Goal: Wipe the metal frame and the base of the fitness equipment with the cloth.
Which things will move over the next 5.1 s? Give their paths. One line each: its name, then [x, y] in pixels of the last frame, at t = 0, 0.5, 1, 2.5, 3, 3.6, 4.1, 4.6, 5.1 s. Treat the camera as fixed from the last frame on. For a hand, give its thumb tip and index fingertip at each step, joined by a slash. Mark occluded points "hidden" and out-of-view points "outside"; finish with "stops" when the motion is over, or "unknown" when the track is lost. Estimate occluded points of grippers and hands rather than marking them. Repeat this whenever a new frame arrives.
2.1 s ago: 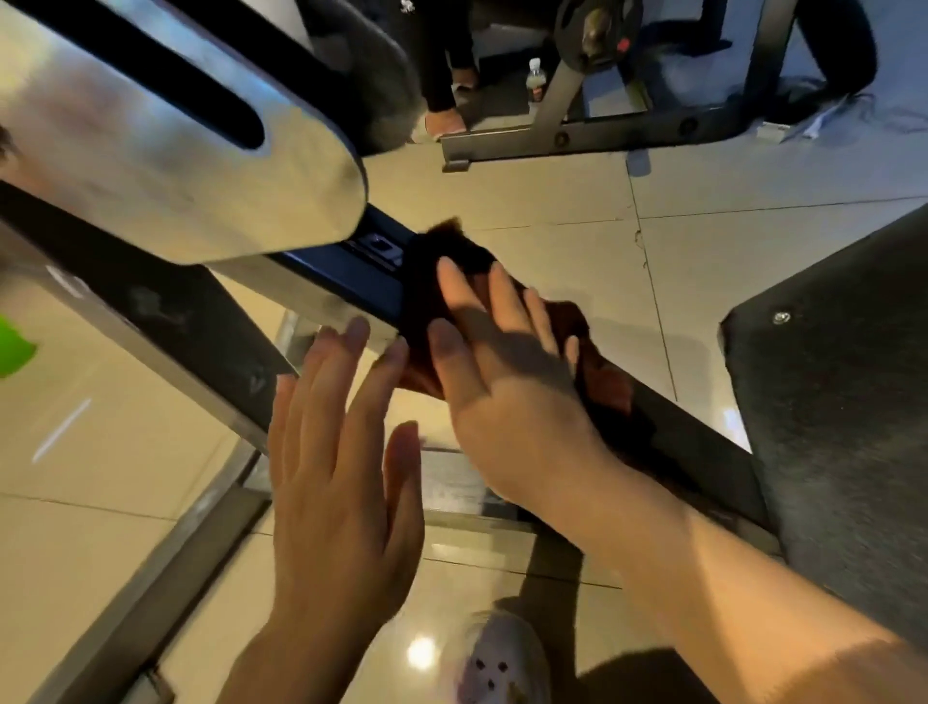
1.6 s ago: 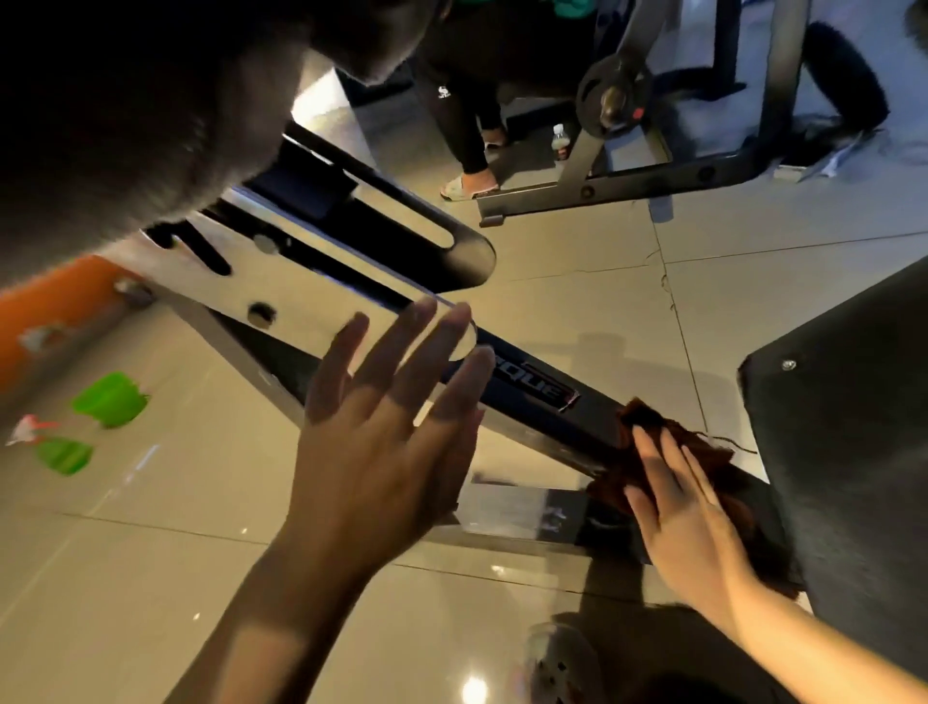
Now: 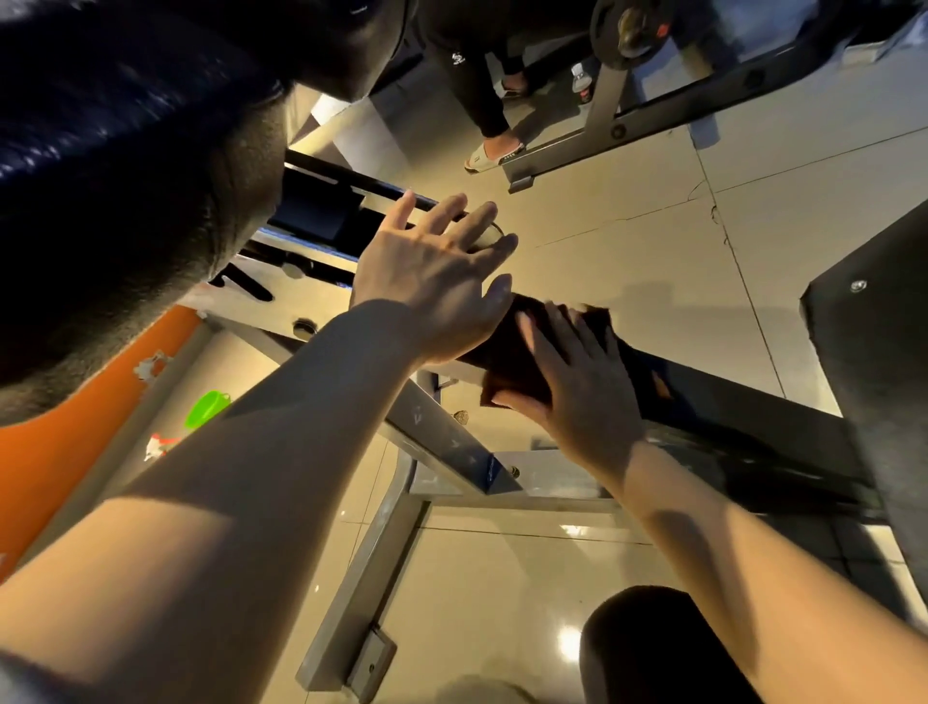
reddish-brown cleaning cloth: [544, 353] [664, 396] [633, 380] [532, 352] [716, 419] [646, 390] [564, 363] [620, 392] [672, 405]
left hand: [520, 264]/[528, 218] [523, 262]/[532, 217] [517, 273]/[497, 262] [512, 262]/[501, 255] [512, 260]/[499, 259] [507, 263]/[492, 267] [506, 265]/[492, 264] [503, 264]/[488, 276] [517, 519]/[534, 475]
right hand: [501, 393]/[526, 322] [603, 404]/[634, 350] [577, 404]/[598, 333] [480, 386]/[506, 320] [661, 441]/[671, 375] [601, 430]/[595, 350] [534, 419]/[522, 339] [576, 426]/[566, 353] [636, 438]/[641, 361]

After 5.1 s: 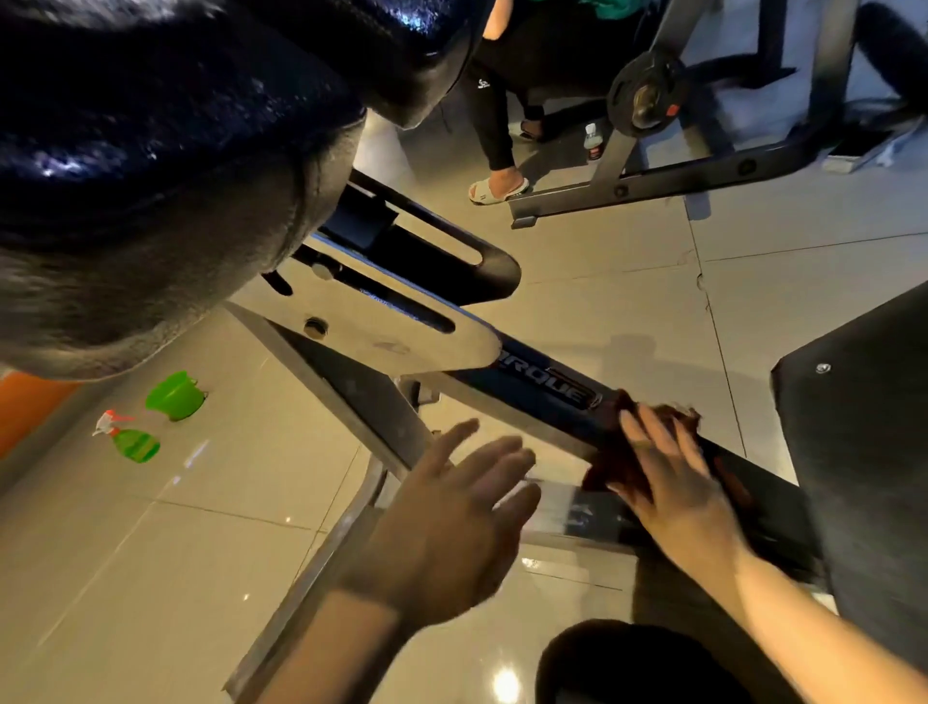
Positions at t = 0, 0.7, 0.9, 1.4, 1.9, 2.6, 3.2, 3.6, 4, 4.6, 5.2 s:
reddish-brown cleaning cloth: [650, 454] [644, 446] [726, 483] [646, 447] [738, 493] [606, 425] [731, 497] [684, 480] [716, 488] [643, 452] [729, 502]
left hand: [496, 545]/[517, 503] [547, 473]/[544, 386] [545, 484]/[539, 390] [549, 489]/[537, 390] [549, 497]/[537, 390] [541, 490]/[536, 397] [544, 509]/[537, 405] [551, 508]/[538, 401] stops
right hand: [612, 481]/[626, 409] [608, 483]/[621, 403] [703, 526]/[720, 447] [618, 474]/[625, 402] [716, 541]/[735, 467] [577, 465]/[587, 388] [681, 513]/[725, 443] [645, 498]/[685, 435] [690, 503]/[718, 448] [619, 472]/[643, 403] [712, 520]/[728, 463]

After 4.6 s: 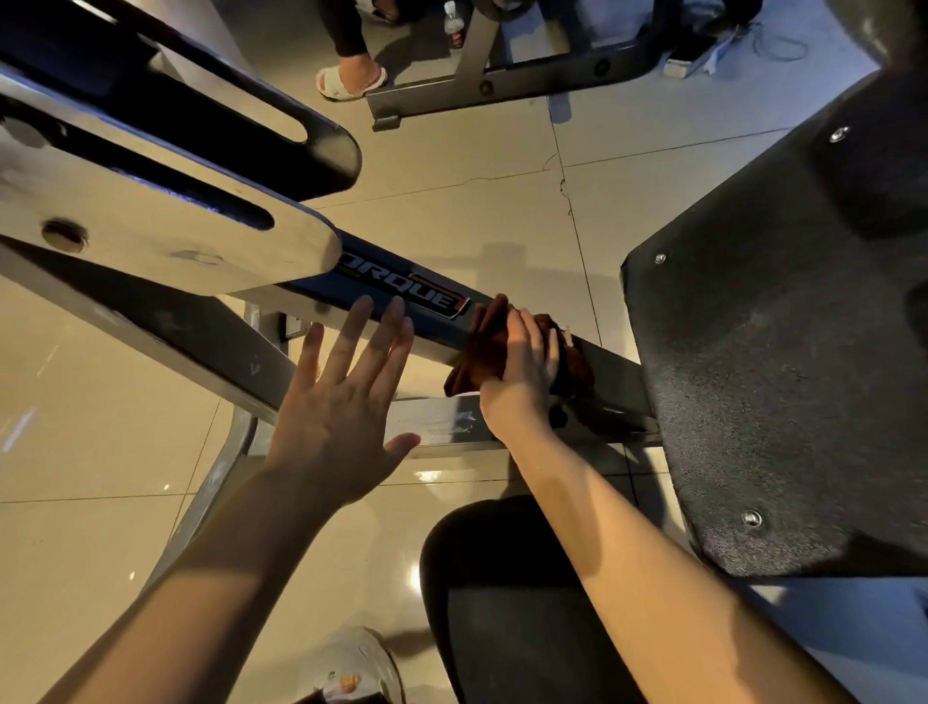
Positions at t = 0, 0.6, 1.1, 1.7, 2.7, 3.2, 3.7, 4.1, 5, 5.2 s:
reddish-brown cleaning cloth: [515, 351] [589, 385] [557, 375] [499, 352] [477, 338] [583, 386] [368, 311] [533, 372] [551, 384] [547, 380]
left hand: [431, 423]/[402, 304] [431, 423]/[401, 311] [434, 427]/[400, 307] [428, 418]/[403, 306] [398, 399]/[348, 304] [340, 397]/[269, 304] [287, 380]/[222, 301] [331, 447]/[281, 344] [384, 364]/[321, 267] [386, 407]/[330, 304]
right hand: [494, 374]/[512, 303] [575, 403]/[588, 352] [547, 388]/[558, 328] [461, 369]/[487, 305] [441, 369]/[468, 293] [538, 397]/[569, 361] [321, 328]/[345, 252] [489, 377]/[526, 313] [526, 399]/[536, 346] [526, 381]/[522, 356]

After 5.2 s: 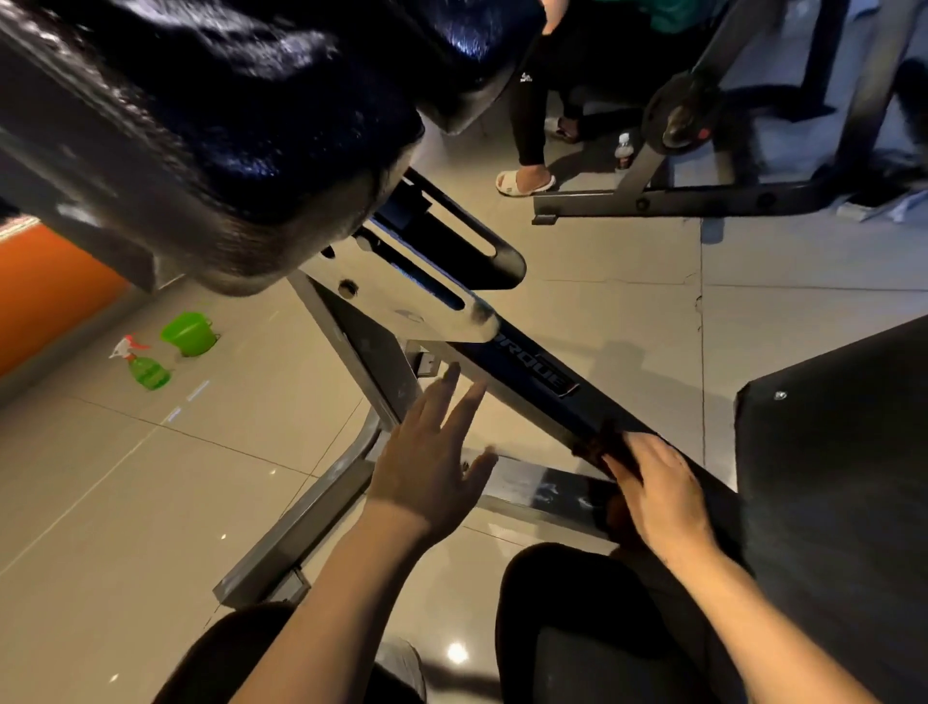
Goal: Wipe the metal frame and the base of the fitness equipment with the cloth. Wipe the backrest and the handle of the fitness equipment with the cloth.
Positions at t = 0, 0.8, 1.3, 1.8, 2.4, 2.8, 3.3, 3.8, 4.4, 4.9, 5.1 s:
reddish-brown cleaning cloth: [631, 472] outside outside outside outside outside outside outside outside outside outside
left hand: [498, 445]/[481, 365] [163, 534]/[99, 552] unknown
right hand: [611, 467]/[613, 444] outside unknown

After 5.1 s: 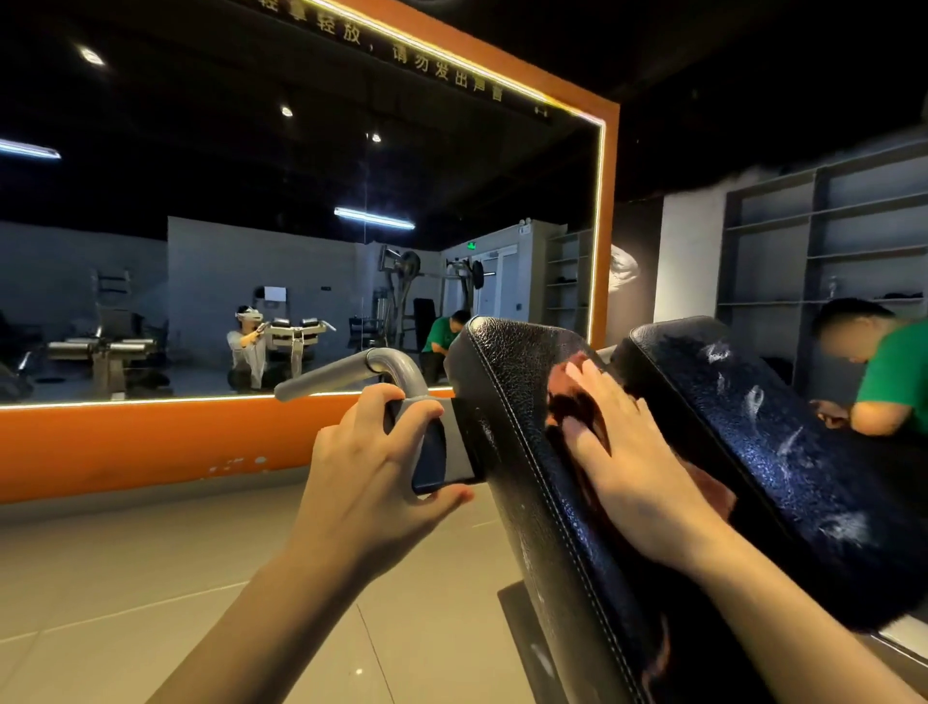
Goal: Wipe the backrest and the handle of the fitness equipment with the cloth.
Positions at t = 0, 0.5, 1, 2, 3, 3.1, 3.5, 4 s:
reddish-brown cleaning cloth: [616, 443] [544, 399] [673, 552] [560, 429] [558, 512] [585, 560] [509, 383] [572, 530]
left hand: [478, 487]/[433, 419] [486, 482]/[448, 399] [482, 485]/[447, 402] [457, 499]/[437, 394] [464, 477]/[416, 346] [470, 479]/[418, 348] [470, 472]/[427, 354] [467, 480]/[428, 360]
right hand: [561, 415]/[561, 350] [488, 354]/[486, 301] [602, 548]/[573, 455] [492, 372]/[498, 316] [528, 582]/[490, 552] [557, 643]/[523, 608] [477, 386]/[465, 389] [533, 567]/[527, 570]

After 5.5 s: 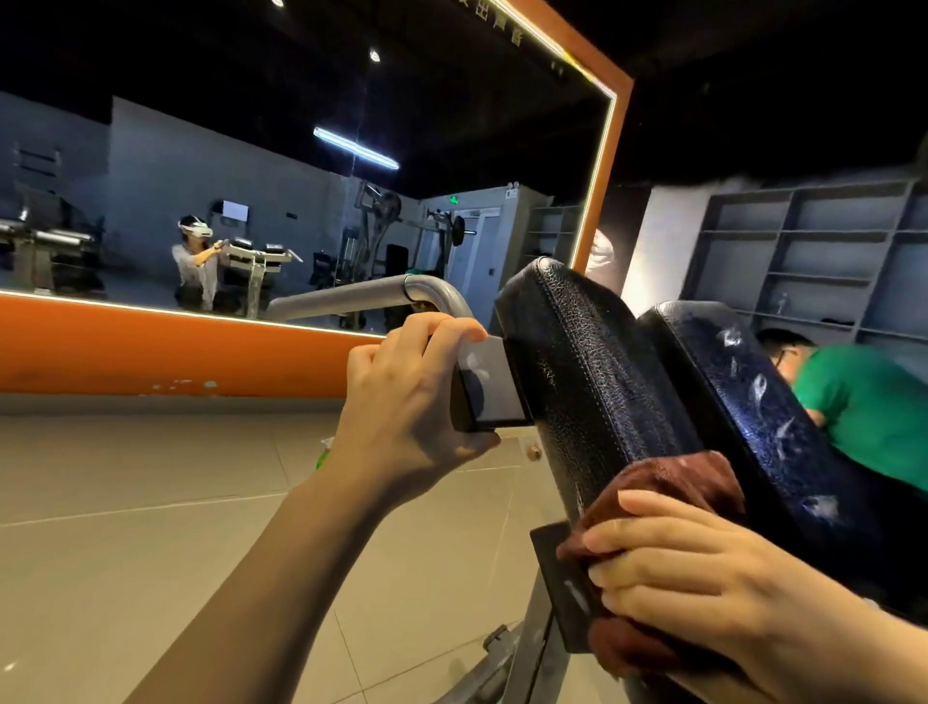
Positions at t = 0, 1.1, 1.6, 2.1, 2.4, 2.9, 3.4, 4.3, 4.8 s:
reddish-brown cleaning cloth: [652, 552] [603, 462] [614, 456] [615, 475] [568, 393] [550, 468] [499, 484] [451, 446] [445, 442]
left hand: [502, 443]/[477, 337] [497, 436]/[477, 328] [500, 437]/[491, 331] [494, 432]/[478, 320] [507, 441]/[469, 269] [516, 439]/[476, 267] [469, 399]/[459, 288] [373, 281]/[430, 301] [372, 277]/[424, 312]
right hand: [619, 630]/[582, 611] [583, 516]/[565, 492] [603, 503]/[577, 478] [614, 550]/[577, 517] [512, 310]/[507, 305] [476, 368]/[462, 375] [456, 382]/[449, 397] [447, 425]/[478, 349] [433, 425]/[474, 343]

